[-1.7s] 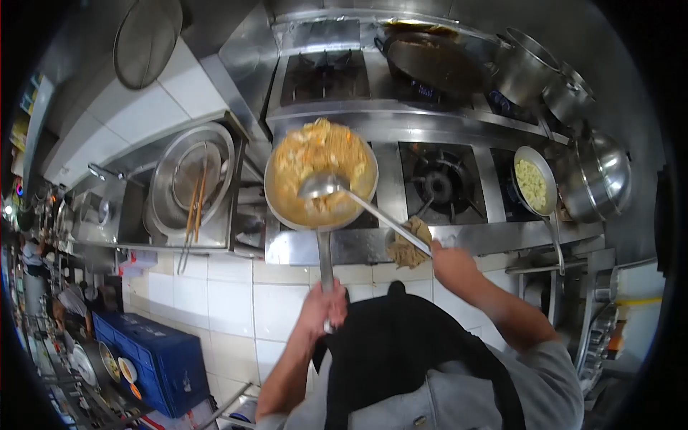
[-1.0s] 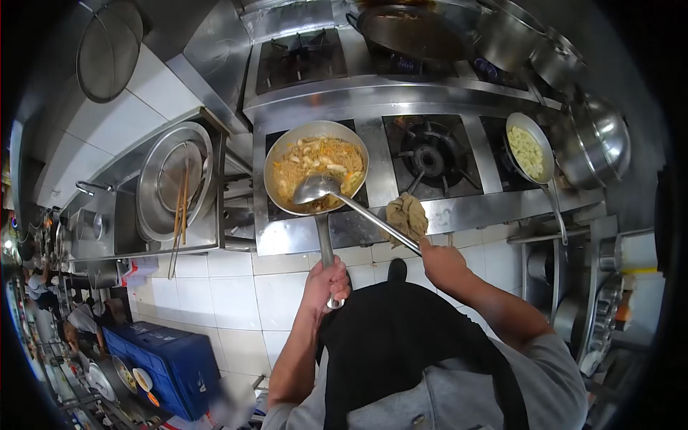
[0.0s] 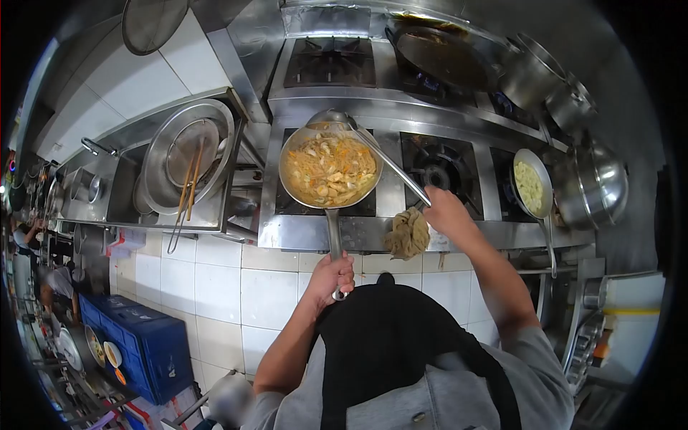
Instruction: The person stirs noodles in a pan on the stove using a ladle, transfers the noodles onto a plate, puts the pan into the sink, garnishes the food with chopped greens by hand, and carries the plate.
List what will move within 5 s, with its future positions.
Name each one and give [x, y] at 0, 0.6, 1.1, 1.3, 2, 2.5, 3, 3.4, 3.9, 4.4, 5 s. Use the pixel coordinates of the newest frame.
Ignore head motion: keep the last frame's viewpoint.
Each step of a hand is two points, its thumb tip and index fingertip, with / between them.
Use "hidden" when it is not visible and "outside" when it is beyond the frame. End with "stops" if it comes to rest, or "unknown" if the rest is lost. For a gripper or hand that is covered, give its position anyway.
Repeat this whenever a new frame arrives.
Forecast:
steel ladle with wooden handle: [381, 154] [376, 168] [383, 197] [383, 217] [379, 217] [355, 205] [353, 199] [386, 213] [382, 219] [381, 206] [376, 184]
right hand: [431, 208]/[431, 203] [434, 212]/[433, 204] [445, 244]/[443, 236] [443, 264]/[442, 257] [437, 267]/[435, 259] [418, 256]/[416, 250] [411, 244]/[409, 235] [455, 256]/[449, 249] [439, 267]/[437, 258] [433, 257]/[430, 251] [434, 236]/[433, 229]

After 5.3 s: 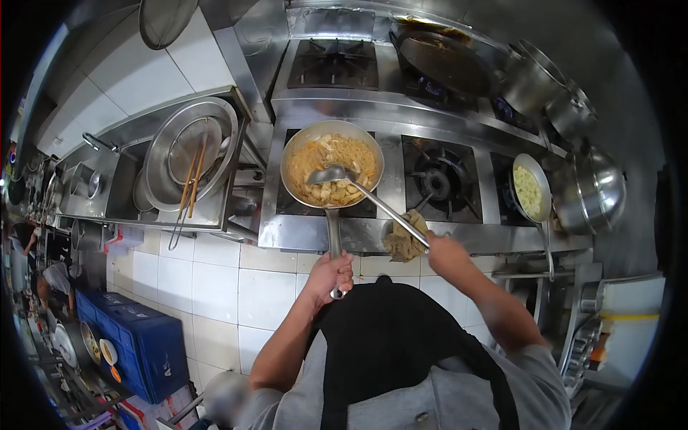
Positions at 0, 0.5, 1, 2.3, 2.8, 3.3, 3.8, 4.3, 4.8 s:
metal frying pan: [332, 164] [336, 189] [292, 381] outside outside outside outside outside outside
steel ladle with wooden handle: [381, 204] [410, 239] [365, 342] outside outside outside outside outside outside
stir-fried noodles: [333, 170] [331, 190] [293, 359] outside outside outside outside outside outside
left hand: [351, 255]/[345, 257] [358, 288]/[350, 291] [385, 402]/[379, 403] outside outside outside outside outside outside
right hand: [436, 253]/[433, 245] [454, 285]/[452, 279] [437, 335]/[432, 332] outside outside outside outside outside outside

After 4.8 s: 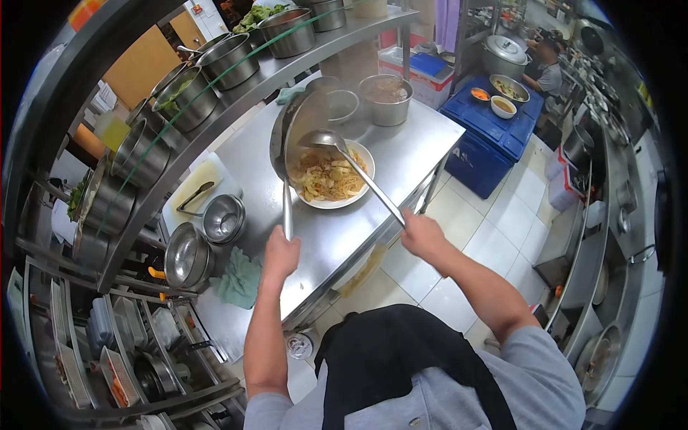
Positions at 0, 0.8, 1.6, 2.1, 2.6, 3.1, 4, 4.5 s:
metal frying pan: [298, 135] [299, 131] [295, 135] [288, 138] [289, 139] [280, 134] [294, 121] [284, 126]
steel ladle with wooden handle: [365, 178] [368, 169] [380, 177] [379, 178] [375, 177] [376, 188] [343, 143] [360, 141]
left hand: [295, 238]/[287, 238] [284, 237]/[277, 237] [286, 241]/[279, 241] [285, 242]/[279, 241] [283, 241]/[278, 241] [274, 238]/[270, 236] [278, 228]/[269, 227] [277, 236]/[269, 236]
right hand: [407, 230]/[406, 218] [423, 199]/[416, 190] [406, 218]/[406, 212] [403, 224]/[402, 217] [401, 223]/[400, 216] [407, 238]/[407, 230] [403, 189]/[396, 183] [426, 168]/[419, 164]

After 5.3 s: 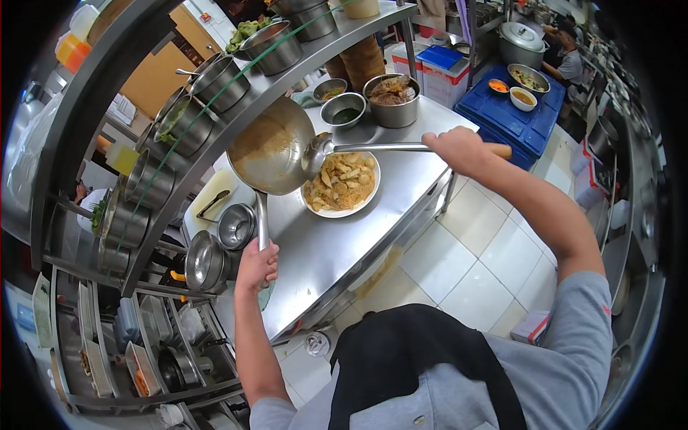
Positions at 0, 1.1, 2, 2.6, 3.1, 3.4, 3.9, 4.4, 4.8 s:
metal frying pan: [271, 146] [240, 193] [234, 202] [236, 215] [436, 166] [537, 199] [635, 260] [619, 284] [616, 288]
steel ladle with wooden handle: [385, 147] [375, 185] [361, 185] [384, 168] [528, 199] [569, 248] [636, 273] [630, 294] [629, 286]
left hand: [277, 248]/[270, 247] [253, 291]/[249, 291] [246, 305]/[243, 304] [285, 314]/[282, 314] [429, 278]/[421, 276] [504, 243]/[500, 239] [624, 249]/[622, 244] [616, 281]/[613, 283] [644, 264]/[643, 263]
right hand: [442, 150]/[436, 145] [429, 211]/[424, 206] [422, 200]/[416, 196] [442, 192]/[441, 189] [535, 287]/[536, 283] [552, 302]/[552, 302] [618, 289]/[617, 290] [617, 300]/[616, 303] [619, 298]/[617, 303]

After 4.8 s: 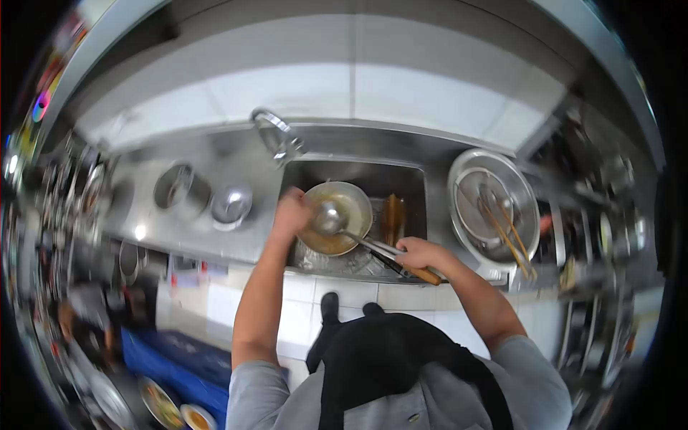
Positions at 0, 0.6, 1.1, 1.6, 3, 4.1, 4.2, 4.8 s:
steel ladle with wooden handle: [371, 243] [390, 266] hidden hidden hidden hidden hidden hidden

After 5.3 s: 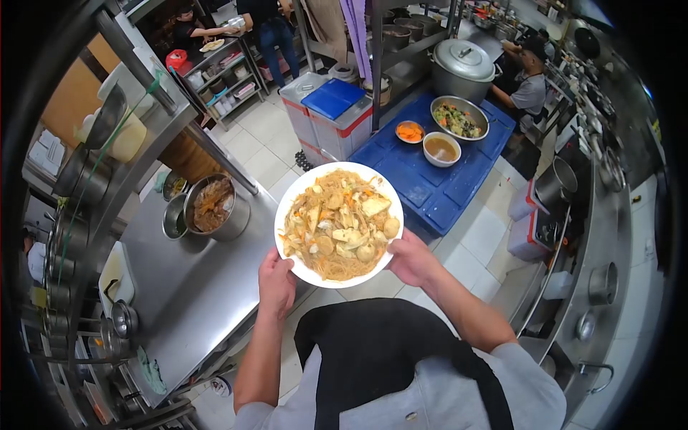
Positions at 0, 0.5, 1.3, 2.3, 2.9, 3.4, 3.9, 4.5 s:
white plate: [340, 225] [333, 220] [321, 224] stops
stir-fried noodles: [340, 225] [333, 222] [322, 226] [319, 224] [316, 229] [324, 227] stops
pinch of chopped greens: hidden hidden hidden [31, 224] [280, 210] [306, 221] [314, 229] [314, 230]
left hand: [291, 262]/[293, 242] [211, 258]/[209, 251] [37, 285]/[36, 283] [25, 228]/[27, 231] [269, 217]/[266, 213] [298, 215]/[296, 216] [302, 223]/[299, 225] [305, 239]/[301, 239]
right hand: [387, 248]/[373, 221] [392, 236]/[371, 212] [392, 225]/[361, 201] [391, 219]/[355, 200] [360, 233]/[344, 222] stops

